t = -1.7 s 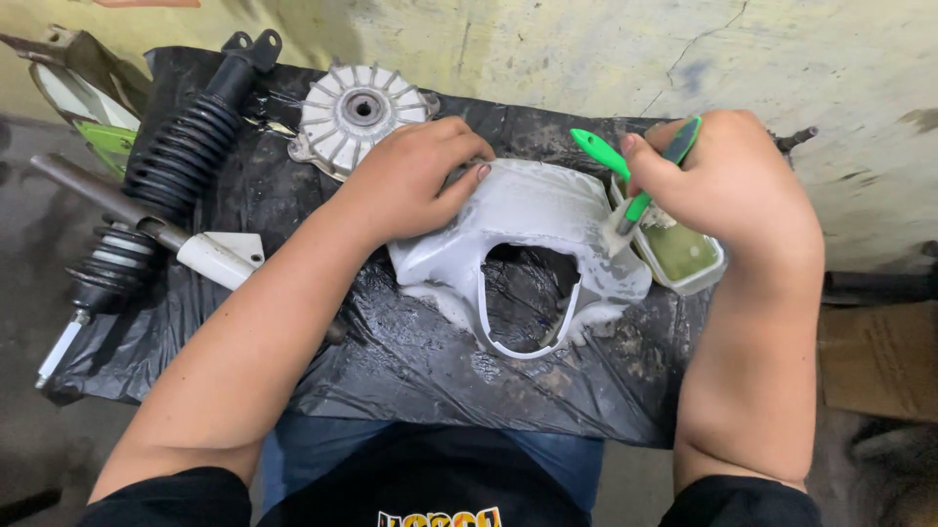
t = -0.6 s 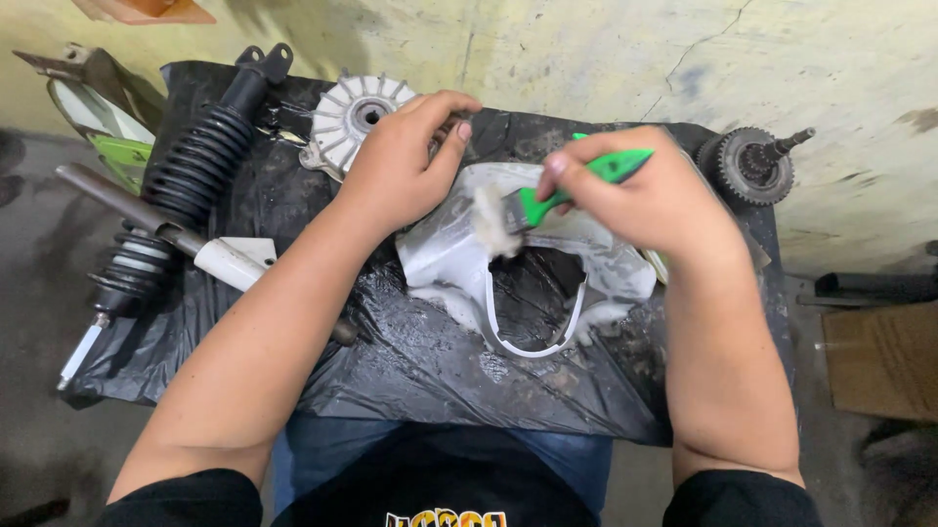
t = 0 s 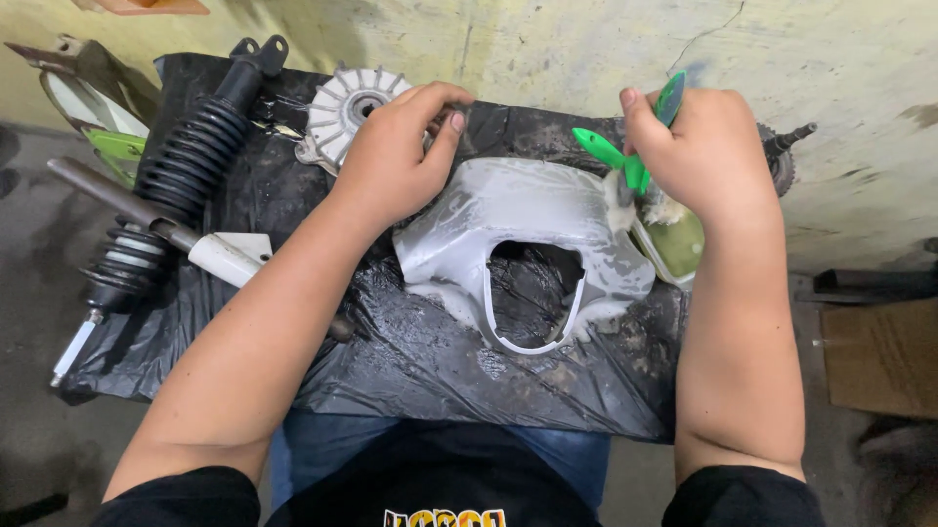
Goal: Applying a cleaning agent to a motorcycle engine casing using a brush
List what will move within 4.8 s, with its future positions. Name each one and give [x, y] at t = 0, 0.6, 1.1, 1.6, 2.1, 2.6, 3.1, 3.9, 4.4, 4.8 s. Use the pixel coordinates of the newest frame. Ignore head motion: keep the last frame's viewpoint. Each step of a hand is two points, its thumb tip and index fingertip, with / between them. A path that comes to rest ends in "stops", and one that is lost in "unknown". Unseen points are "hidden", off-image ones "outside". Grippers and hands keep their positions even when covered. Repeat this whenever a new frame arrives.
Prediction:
green-handled paintbrush: [645, 151] [518, 156] [644, 140] [617, 148] [544, 183] [473, 231] [542, 189] [501, 238] [512, 218] [495, 290]
right hand: [632, 97]/[632, 158] [503, 139]/[508, 158] [651, 73]/[630, 132] [594, 106]/[643, 157] [522, 144]/[558, 195] [451, 207]/[459, 235] [536, 141]/[528, 188] [478, 227]/[490, 237] [490, 211]/[504, 221] [468, 293]/[483, 300]

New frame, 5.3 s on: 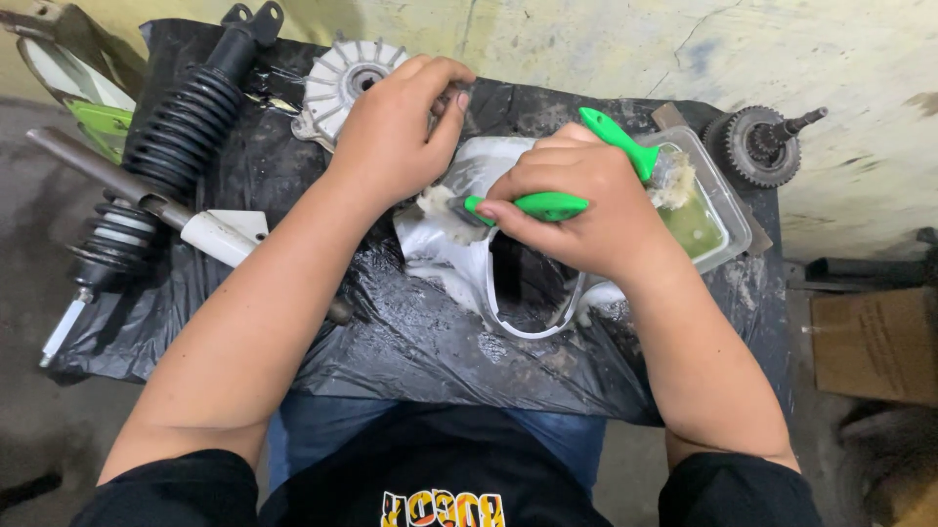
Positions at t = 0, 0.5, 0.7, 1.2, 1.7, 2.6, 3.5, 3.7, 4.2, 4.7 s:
green-handled paintbrush: [501, 209] [488, 234] [490, 284] [467, 267] [500, 263] [706, 168] [702, 177] [697, 179] [699, 181] [699, 169]
left hand: [459, 102]/[469, 84] [457, 100]/[469, 84] [458, 101]/[470, 86] [465, 107]/[474, 94] [474, 128]/[484, 116] [503, 179]/[502, 150] [462, 138]/[486, 145] [462, 146]/[485, 148] [466, 152]/[489, 149] [468, 154]/[493, 146]
right hand: [479, 207]/[491, 213] [467, 238]/[476, 237] [466, 298]/[481, 297] [447, 287]/[460, 281] [465, 271]/[488, 277] [756, 124]/[706, 155] [746, 131]/[695, 175] [743, 133]/[693, 183] [750, 121]/[699, 177] [748, 117]/[695, 166]

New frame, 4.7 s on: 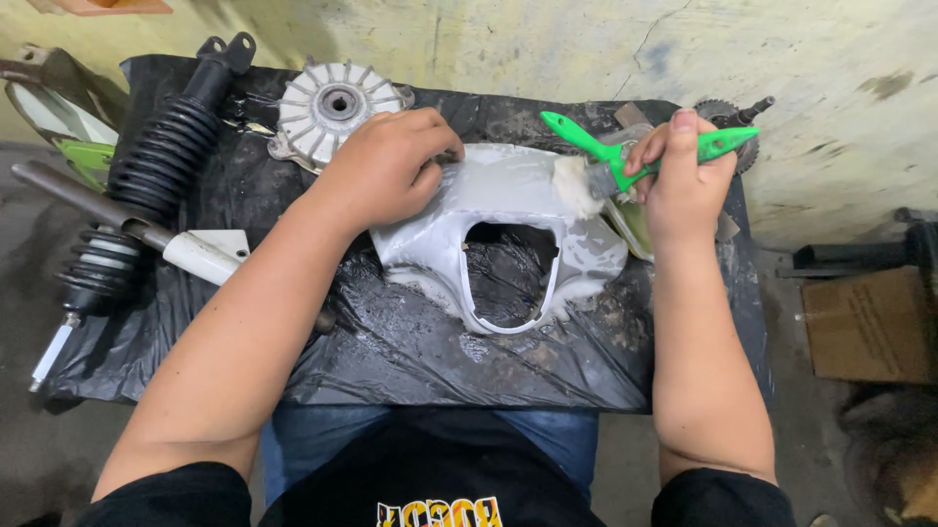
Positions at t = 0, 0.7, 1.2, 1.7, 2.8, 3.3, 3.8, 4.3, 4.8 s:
green-handled paintbrush: [651, 162] [643, 167] [636, 143] [648, 104] [668, 185] [665, 177] [660, 190] [661, 182] [652, 194]
right hand: [689, 111]/[648, 160] [671, 115]/[635, 168] [584, 109]/[608, 170] [548, 74]/[631, 146] [694, 140]/[662, 178] [673, 140]/[654, 167] [687, 142]/[651, 180] [673, 146]/[647, 177] [675, 153]/[641, 190]

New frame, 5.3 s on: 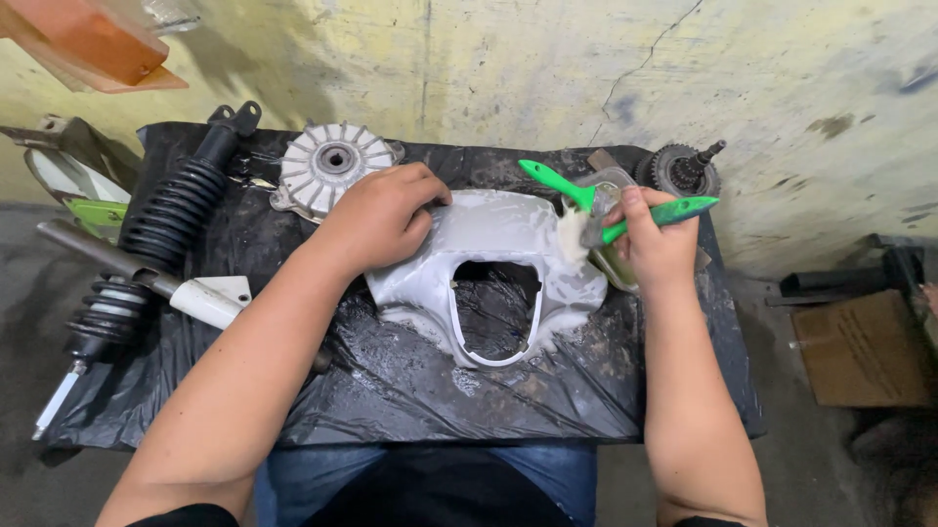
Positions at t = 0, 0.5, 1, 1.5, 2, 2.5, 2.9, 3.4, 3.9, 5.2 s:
right hand: [629, 190]/[619, 217] [622, 200]/[608, 232] [646, 189]/[624, 238] [635, 186]/[616, 225] [645, 189]/[621, 235] [638, 185]/[615, 224] [636, 183]/[617, 226] [641, 189]/[620, 226] [645, 190]/[622, 230] [634, 188]/[613, 228]

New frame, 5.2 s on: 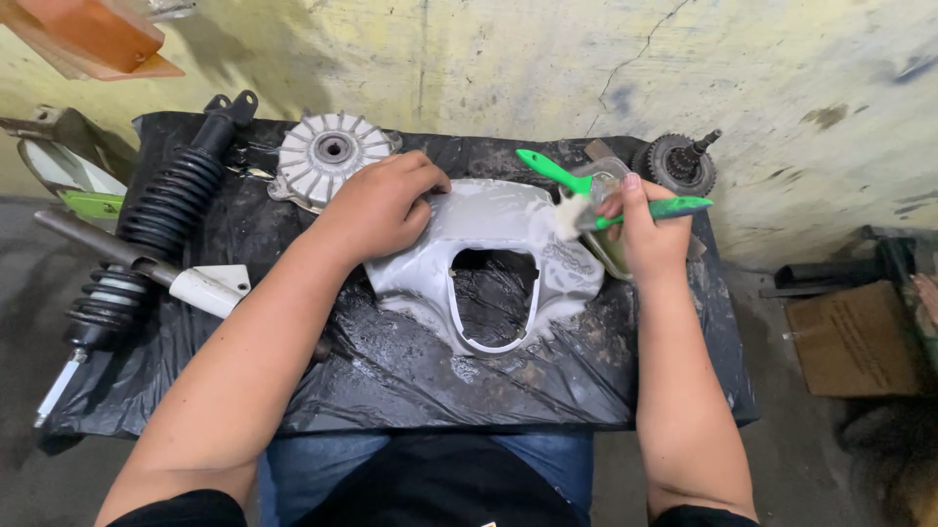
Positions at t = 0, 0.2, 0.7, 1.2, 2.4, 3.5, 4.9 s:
green-handled paintbrush: [627, 215] [640, 234] [624, 218] [615, 210] [639, 228] [638, 220] [627, 216]
right hand: [630, 176]/[610, 216] [637, 184]/[630, 241] [622, 184]/[605, 229] [620, 180]/[597, 216] [639, 177]/[622, 235] [646, 174]/[618, 218] [637, 176]/[609, 210]

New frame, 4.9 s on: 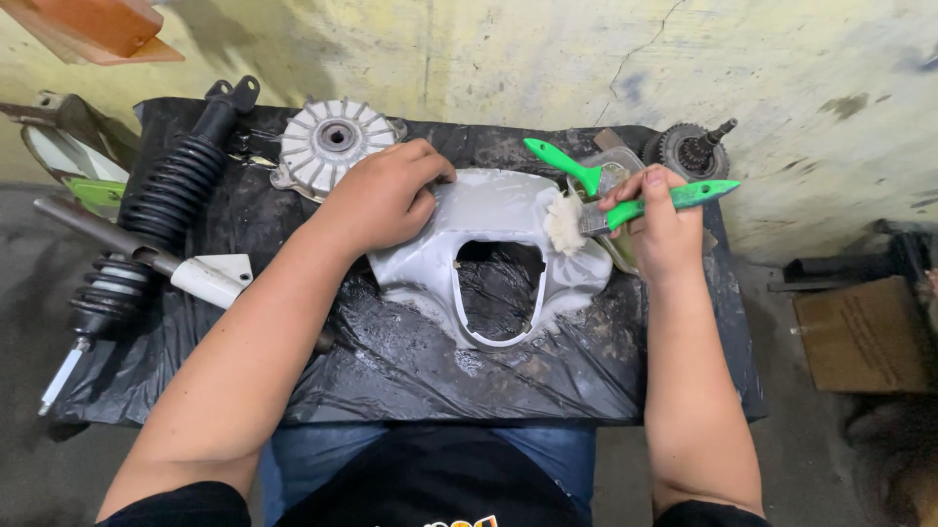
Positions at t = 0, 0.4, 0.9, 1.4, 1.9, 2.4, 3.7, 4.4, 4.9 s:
green-handled paintbrush: [638, 208] [640, 207] [626, 196] [640, 193] [634, 214] [634, 206] [602, 191] [569, 234] [576, 204]
right hand: [649, 166]/[619, 201] [654, 166]/[624, 198] [658, 172]/[617, 186] [648, 166]/[630, 182] [644, 179]/[620, 205] [643, 178]/[625, 197] [617, 180]/[604, 182] [581, 215]/[565, 227] [586, 203]/[572, 202]

